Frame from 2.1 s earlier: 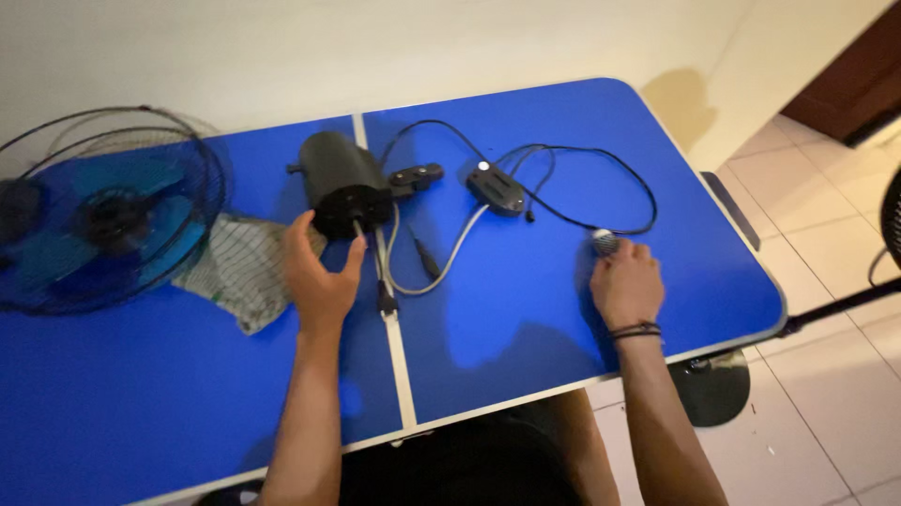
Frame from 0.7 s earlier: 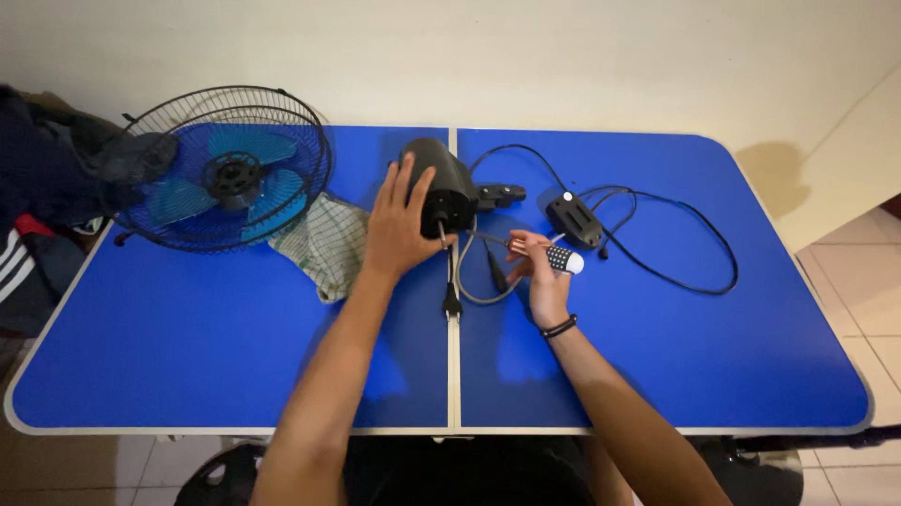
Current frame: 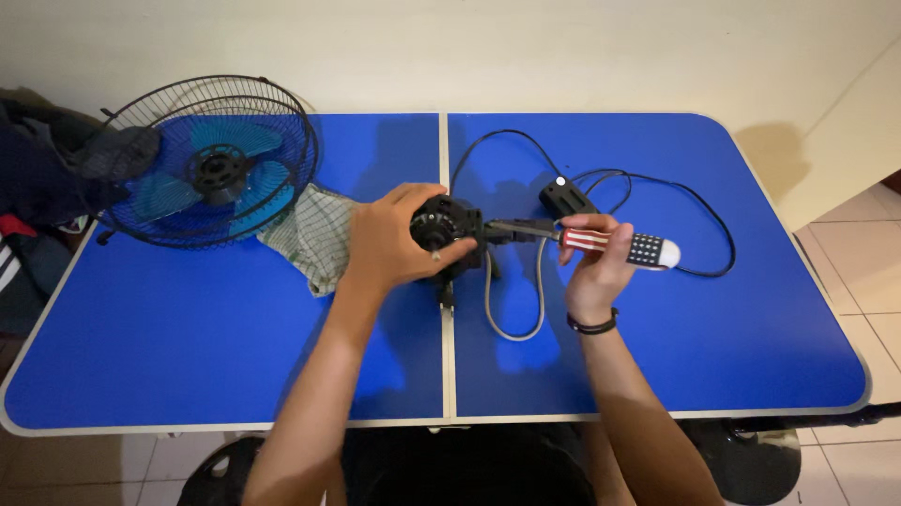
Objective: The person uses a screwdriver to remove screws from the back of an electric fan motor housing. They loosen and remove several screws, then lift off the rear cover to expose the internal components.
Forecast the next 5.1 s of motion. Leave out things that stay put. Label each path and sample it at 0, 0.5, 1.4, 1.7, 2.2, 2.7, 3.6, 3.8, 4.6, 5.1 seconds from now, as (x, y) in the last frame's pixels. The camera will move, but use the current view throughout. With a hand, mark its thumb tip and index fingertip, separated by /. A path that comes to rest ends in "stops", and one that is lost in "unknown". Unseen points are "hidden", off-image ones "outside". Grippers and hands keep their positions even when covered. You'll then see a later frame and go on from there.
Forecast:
black fan motor housing: (446, 233) (431, 240) (424, 244) (426, 247) (431, 245) stops
stars-and-stripes screwdriver: (612, 245) (569, 231) (490, 125) (466, 122) (451, 126) (446, 125) (450, 126) (449, 126) (438, 127) (432, 132)
left hand: (468, 241)/(441, 194) (461, 220)/(429, 199) (429, 259)/(375, 206) (423, 259)/(406, 218) (414, 227)/(405, 203) (422, 211)/(420, 202) stops
right hand: (634, 229)/(573, 224) (553, 204)/(554, 214) (485, 89)/(487, 113) (454, 87)/(470, 71) (432, 94)/(452, 74) (427, 99)/(444, 79) (422, 102)/(456, 80) (417, 101)/(451, 76) (454, 88)/(437, 66) (430, 94)/(427, 68)

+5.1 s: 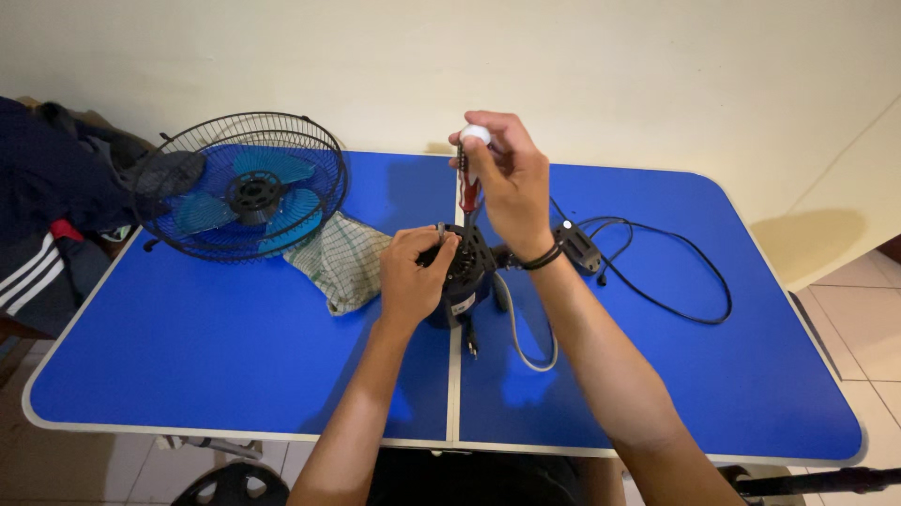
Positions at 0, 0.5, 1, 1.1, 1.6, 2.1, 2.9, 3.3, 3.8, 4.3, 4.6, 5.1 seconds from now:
right hand: (470, 138)/(469, 118) (472, 143)/(487, 128) (449, 149)/(469, 122) (453, 145)/(470, 120) (463, 141)/(485, 113) (482, 129)/(495, 104) (463, 131)/(475, 107) (456, 138)/(475, 123) (474, 123)/(472, 118) (489, 134)/(484, 112) (451, 135)/(486, 124) (455, 130)/(468, 121)

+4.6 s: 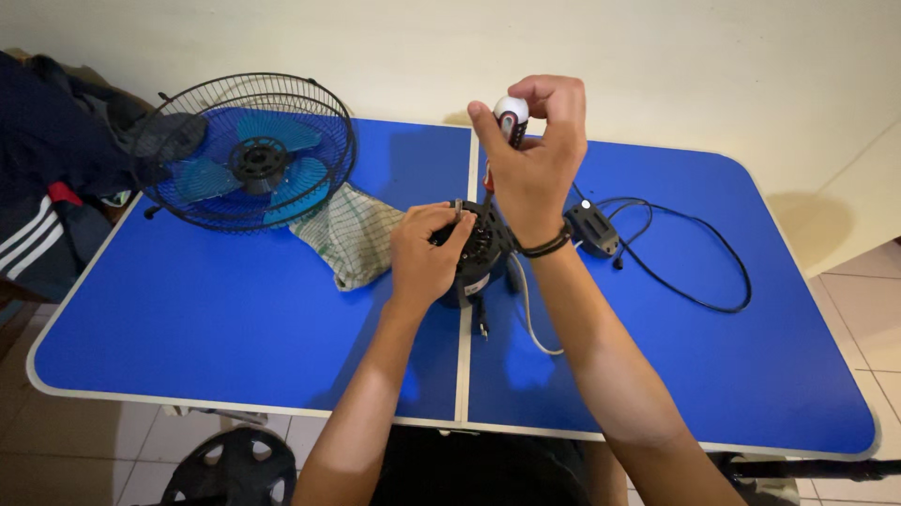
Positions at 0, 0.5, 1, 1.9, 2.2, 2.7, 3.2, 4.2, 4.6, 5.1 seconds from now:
right hand: (474, 103)/(514, 92) (479, 97)/(495, 87) (492, 112)/(490, 85) (478, 102)/(506, 88) (492, 115)/(510, 99) (502, 110)/(503, 95) (488, 113)/(512, 84) (483, 108)/(503, 91) (492, 98)/(512, 91) (492, 108)/(511, 95)

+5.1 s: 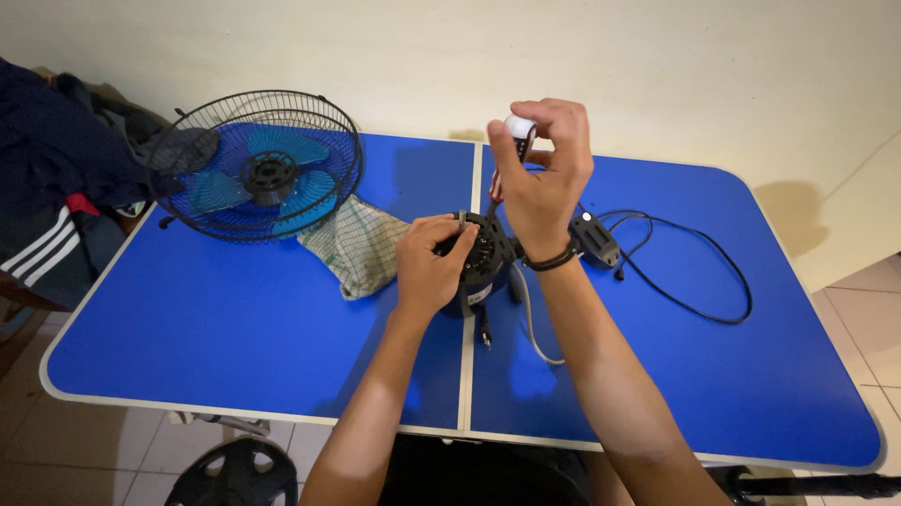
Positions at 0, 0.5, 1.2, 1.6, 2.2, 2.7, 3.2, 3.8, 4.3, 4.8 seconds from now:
right hand: (497, 124)/(516, 112) (516, 119)/(514, 107) (522, 124)/(519, 115) (512, 121)/(524, 111) (507, 123)/(515, 89) (470, 120)/(504, 101) (480, 124)/(502, 104) (483, 122)/(504, 106) (501, 116)/(503, 101) (498, 126)/(504, 114)

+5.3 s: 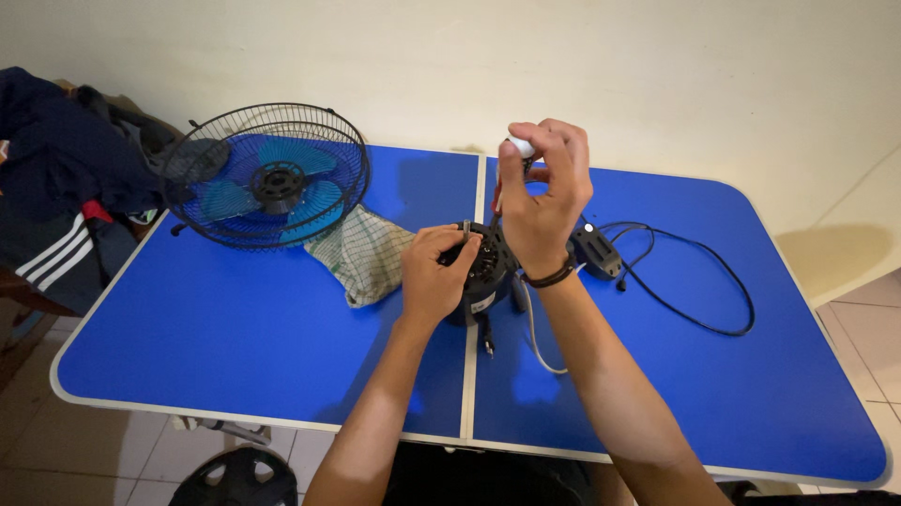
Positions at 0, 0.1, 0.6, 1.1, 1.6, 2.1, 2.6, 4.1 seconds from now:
right hand: (505, 142)/(513, 128) (509, 140)/(510, 128) (511, 145)/(513, 129) (515, 134)/(517, 119) (497, 143)/(521, 130) (527, 139)/(527, 124) (524, 157)/(523, 133) (510, 172)/(530, 137)

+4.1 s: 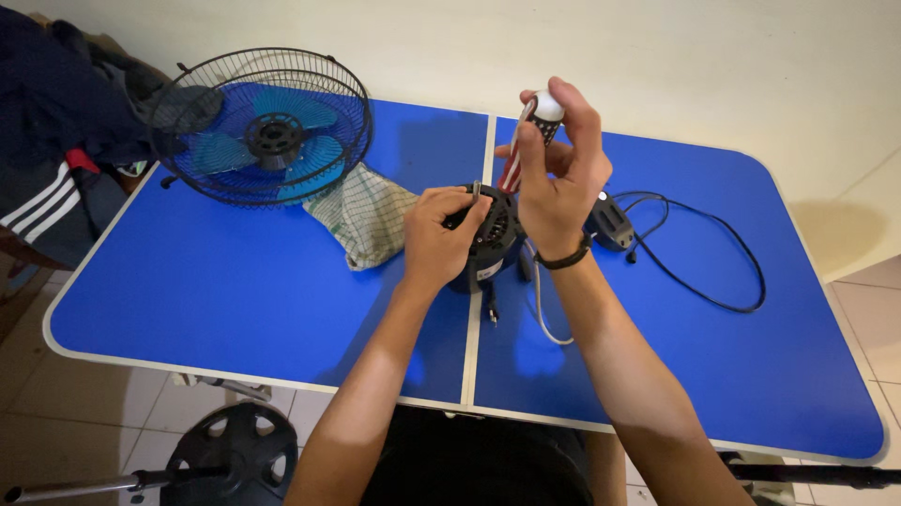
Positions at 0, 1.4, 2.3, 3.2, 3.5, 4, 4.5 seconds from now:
stars-and-stripes screwdriver: (525, 146) (495, 152) (506, 152) (503, 155) (512, 156) (486, 168) (504, 151)
right hand: (527, 127)/(552, 86) (476, 136)/(509, 96) (494, 111)/(517, 89) (513, 125)/(530, 93) (493, 135)/(521, 113) (493, 130)/(493, 111) (522, 117)/(519, 100)

